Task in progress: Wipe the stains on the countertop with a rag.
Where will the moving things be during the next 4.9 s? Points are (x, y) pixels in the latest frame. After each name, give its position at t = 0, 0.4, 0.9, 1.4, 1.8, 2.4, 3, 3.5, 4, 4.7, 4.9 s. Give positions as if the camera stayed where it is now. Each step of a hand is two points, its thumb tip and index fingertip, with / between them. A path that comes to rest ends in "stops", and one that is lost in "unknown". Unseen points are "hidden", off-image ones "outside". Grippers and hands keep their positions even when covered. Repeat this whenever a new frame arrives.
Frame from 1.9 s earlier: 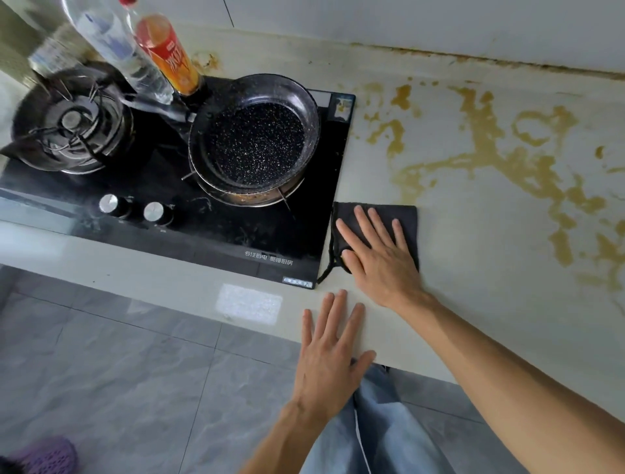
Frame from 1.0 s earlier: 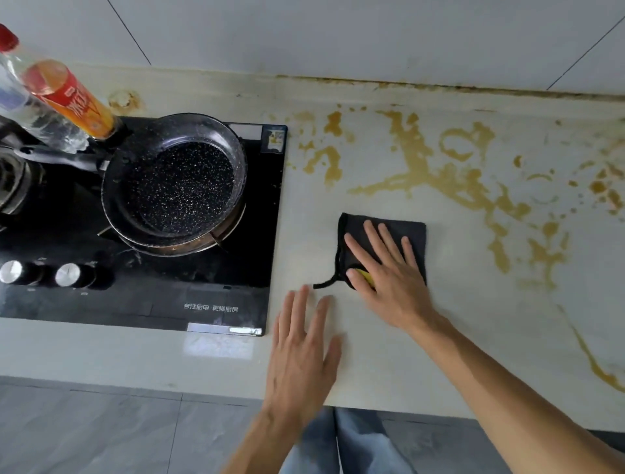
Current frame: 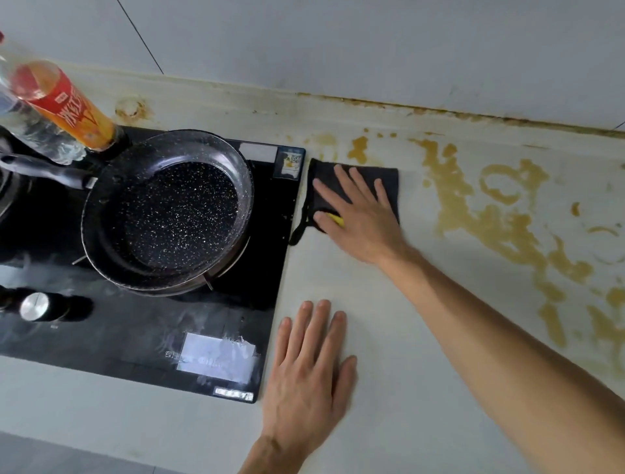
dark gray rag: (353, 197) (343, 202) (334, 146) (369, 160) (399, 159) (472, 183) (494, 234) (541, 261) (538, 250) (544, 181) (512, 201)
left hand: (345, 357)/(334, 313) (349, 356)/(336, 314) (350, 356)/(336, 313) (347, 360)/(336, 316) (348, 358)/(336, 315) (345, 357)/(336, 313) (361, 335)/(359, 295) (415, 299)/(407, 265) stops
right hand: (323, 211)/(322, 179) (310, 220)/(309, 185) (328, 160)/(297, 138) (345, 172)/(332, 141) (369, 170)/(368, 139) (438, 190)/(442, 157) (459, 245)/(460, 207) (501, 270)/(503, 231) (499, 258)/(501, 220) (508, 178)/(517, 148) (481, 217)/(475, 180)

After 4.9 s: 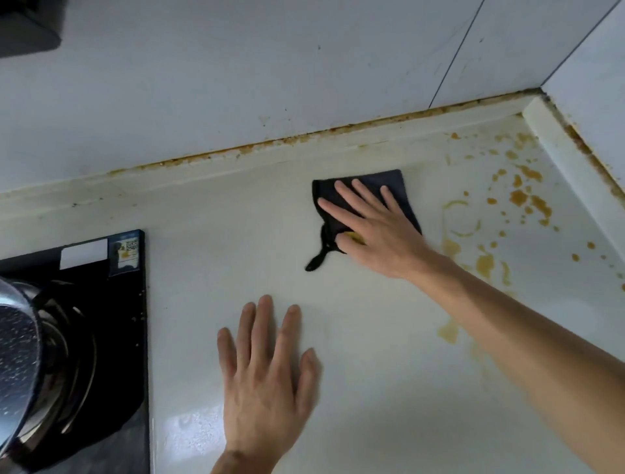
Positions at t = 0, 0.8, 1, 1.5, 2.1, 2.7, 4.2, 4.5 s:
dark gray rag: (364, 209) (379, 237) (380, 239) (384, 166) (365, 233) (383, 176) (469, 349) (441, 320)
right hand: (343, 235)/(325, 199) (355, 245)/(352, 201) (360, 214)/(370, 195) (378, 161)/(384, 149) (340, 250)/(335, 204) (357, 190)/(361, 155) (428, 369)/(432, 316) (404, 336)/(417, 287)

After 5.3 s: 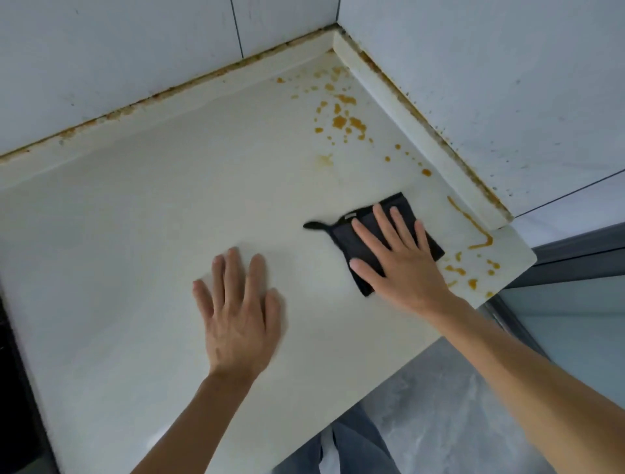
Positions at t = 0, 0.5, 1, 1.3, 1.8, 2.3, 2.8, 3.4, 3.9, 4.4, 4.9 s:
dark gray rag: (385, 241) (341, 240) (327, 219) (333, 223) (336, 221) (331, 227) (360, 227) (415, 98) (317, 241) (320, 241) (307, 177)
right hand: (357, 260)/(359, 222) (316, 263)/(313, 223) (312, 250)/(295, 215) (318, 240)/(307, 222) (294, 230)/(306, 227) (352, 226)/(344, 223) (410, 187)/(399, 202) (426, 7)/(423, 71) (268, 254)/(297, 274) (339, 215)/(333, 192) (284, 193)/(276, 167)

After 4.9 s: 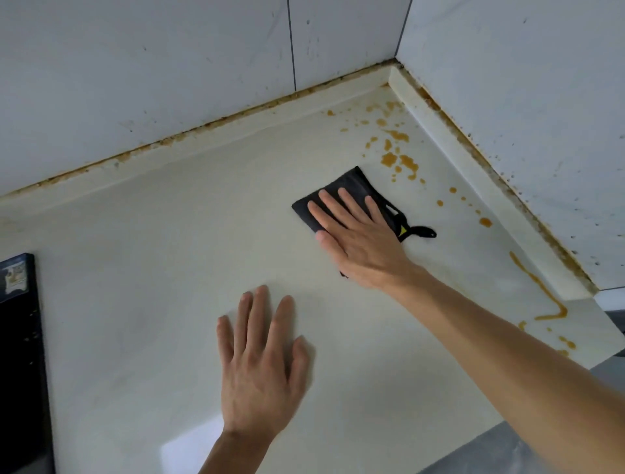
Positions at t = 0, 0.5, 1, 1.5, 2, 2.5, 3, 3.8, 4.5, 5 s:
dark gray rag: (350, 217) (325, 195) (333, 164) (372, 144) (383, 125) (387, 128) (424, 177) (440, 269) (458, 288) (513, 345)
left hand: (293, 343)/(281, 304) (301, 308)/(291, 270) (308, 254)/(293, 223) (309, 257)/(294, 224) (309, 256)/(294, 224) (310, 255)/(294, 223) (310, 255)/(295, 224) (311, 255)/(297, 224) (378, 340)/(367, 303) (386, 362)/(372, 316)
right hand: (324, 232)/(317, 203) (301, 208)/(292, 181) (315, 167)/(312, 140) (351, 144)/(355, 119) (361, 122)/(371, 97) (365, 127)/(373, 101) (402, 175)/(411, 146) (414, 274)/(422, 237) (431, 291)/(438, 253) (486, 352)/(485, 308)

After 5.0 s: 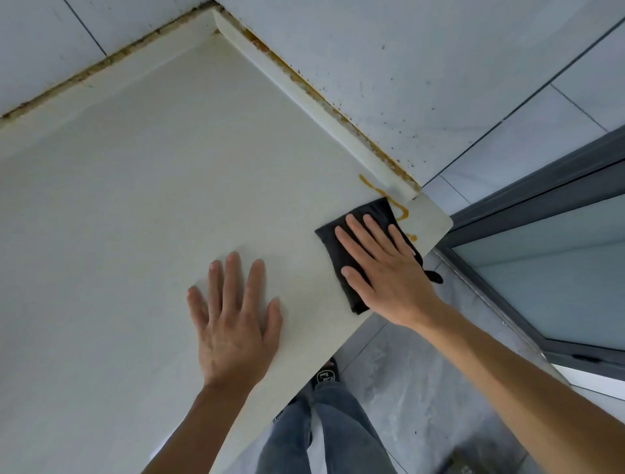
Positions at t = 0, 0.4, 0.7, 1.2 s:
dark gray rag: (369, 252) (363, 261) (378, 226) (392, 240)
right hand: (350, 265)/(345, 229) (343, 274)/(338, 237) (363, 237)/(355, 202) (377, 253)/(367, 217)

